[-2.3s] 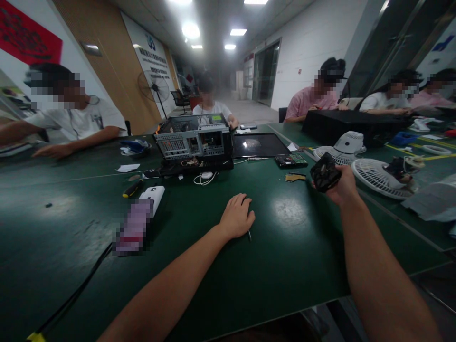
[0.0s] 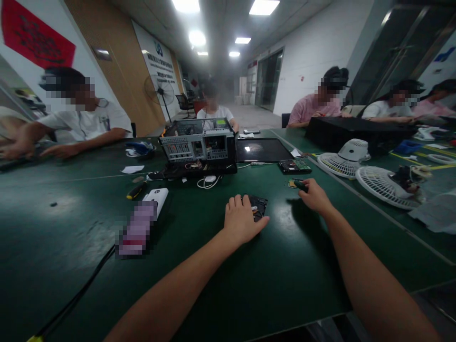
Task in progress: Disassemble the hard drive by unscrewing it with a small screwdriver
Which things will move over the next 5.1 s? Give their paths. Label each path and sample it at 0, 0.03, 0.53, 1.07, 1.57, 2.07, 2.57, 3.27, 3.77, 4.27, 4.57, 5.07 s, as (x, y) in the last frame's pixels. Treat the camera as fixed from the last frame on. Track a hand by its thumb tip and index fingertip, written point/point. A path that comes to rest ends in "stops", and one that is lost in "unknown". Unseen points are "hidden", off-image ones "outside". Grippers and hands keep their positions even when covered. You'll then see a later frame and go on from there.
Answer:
black hard drive: (255, 208) (255, 207) (250, 210) (246, 213) (245, 212) (245, 213) (246, 212) (246, 212) (243, 213) (226, 216) (228, 220) (228, 220)
small green-handled screwdriver: (302, 186) (304, 187) (301, 186) (307, 182) (302, 182) (325, 179) (311, 178) (305, 180) (281, 180) (271, 188) (263, 196) (276, 198)
green circuit board: (294, 183) (294, 183) (294, 183) (292, 181) (289, 181) (311, 173) (300, 171) (293, 171) (272, 173) (241, 182) (231, 200) (243, 189)
left hand: (268, 215)/(250, 195) (267, 217)/(250, 195) (248, 228)/(245, 195) (238, 229)/(244, 198) (239, 229)/(245, 198) (241, 230)/(244, 197) (241, 230)/(244, 198) (252, 230)/(246, 195) (243, 229)/(241, 195) (238, 206)/(232, 182) (241, 197)/(240, 185) (241, 195)/(237, 188)
right hand: (297, 190)/(299, 184) (297, 191)/(300, 185) (296, 185)/(299, 185) (305, 187)/(300, 177) (303, 187)/(297, 177) (319, 179)/(324, 182) (308, 180)/(312, 181) (304, 180)/(305, 178) (280, 181)/(282, 182) (263, 185)/(263, 186) (250, 197)/(249, 197) (265, 183)/(264, 186)

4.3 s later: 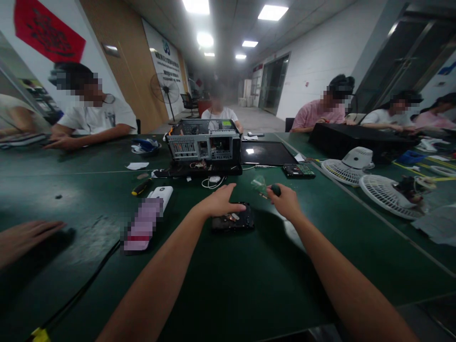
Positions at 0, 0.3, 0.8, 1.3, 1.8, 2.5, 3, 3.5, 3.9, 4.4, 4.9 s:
small green-handled screwdriver: (276, 192) (269, 199) (282, 203) (276, 200) (273, 201) (273, 202) (271, 202) (266, 207) stops
green circuit board: (259, 186) (247, 203) (254, 191) (256, 197) (253, 197) (250, 200) (248, 204) (246, 213) stops
left hand: (244, 208)/(237, 184) (247, 199)/(245, 187) (248, 197)/(244, 190) (254, 196)/(254, 192) (251, 198)/(250, 195) (252, 199)/(252, 194) (248, 203)/(249, 195) (246, 210)/(246, 203) stops
right hand: (268, 188)/(268, 190) (257, 200)/(255, 200) (272, 187)/(270, 190) (261, 197)/(262, 196) (258, 201)/(257, 197) (256, 203)/(256, 199) (255, 203)/(257, 201) (253, 211)/(254, 207) stops

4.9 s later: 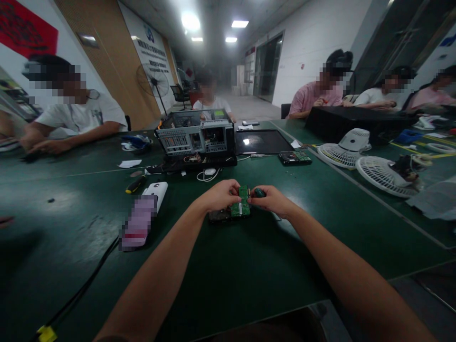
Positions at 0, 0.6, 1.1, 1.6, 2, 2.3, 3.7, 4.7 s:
black hard drive: (229, 213) (229, 213) (229, 213) (229, 213) (232, 211) (233, 210) (232, 209) (244, 212)
small green-handled screwdriver: (261, 195) (257, 196) (258, 197) (260, 195) (263, 193) (291, 183) (276, 189) (271, 191)
green circuit board: (241, 203) (240, 203) (240, 205) (239, 205) (241, 205) (241, 206) (240, 205) (250, 210)
left hand: (241, 201)/(242, 194) (239, 201)/(241, 188) (236, 196)/(238, 184) (239, 200)/(241, 190) (245, 215)/(244, 194) (238, 225)/(243, 194) (232, 227)/(238, 191) (236, 226)/(253, 203)
right hand: (248, 201)/(250, 199) (246, 203)/(247, 194) (247, 202)/(248, 197) (249, 196)/(247, 193) (257, 192)/(257, 192) (292, 184)/(293, 177) (274, 188)/(275, 189) (264, 190)/(263, 191)

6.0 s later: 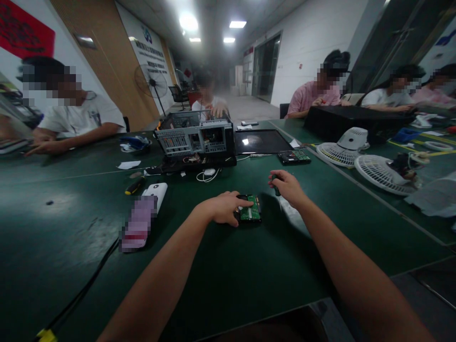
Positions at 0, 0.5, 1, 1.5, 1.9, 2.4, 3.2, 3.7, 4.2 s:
small green-handled screwdriver: (276, 187) (277, 174) (268, 175) (264, 177) (263, 177) (265, 177) (263, 177) (258, 182) (255, 182)
left hand: (237, 225)/(253, 202) (241, 223)/(255, 202) (242, 223)/(255, 202) (242, 223)/(255, 202) (242, 223)/(255, 202) (242, 224)/(255, 202) (248, 216)/(253, 198) (257, 192)/(266, 171) (252, 185)/(262, 174)
right hand: (271, 180)/(269, 173) (273, 169)/(276, 166) (263, 177)/(269, 162) (260, 180)/(265, 164) (260, 180)/(264, 164) (261, 179)/(266, 163) (262, 180)/(264, 161) (256, 185)/(256, 172) (256, 186)/(254, 172)

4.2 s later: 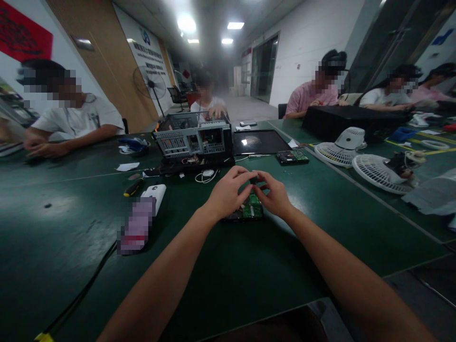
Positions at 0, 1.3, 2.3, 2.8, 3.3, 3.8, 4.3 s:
right hand: (255, 186)/(252, 172) (253, 188)/(251, 177) (253, 189)/(249, 186) stops

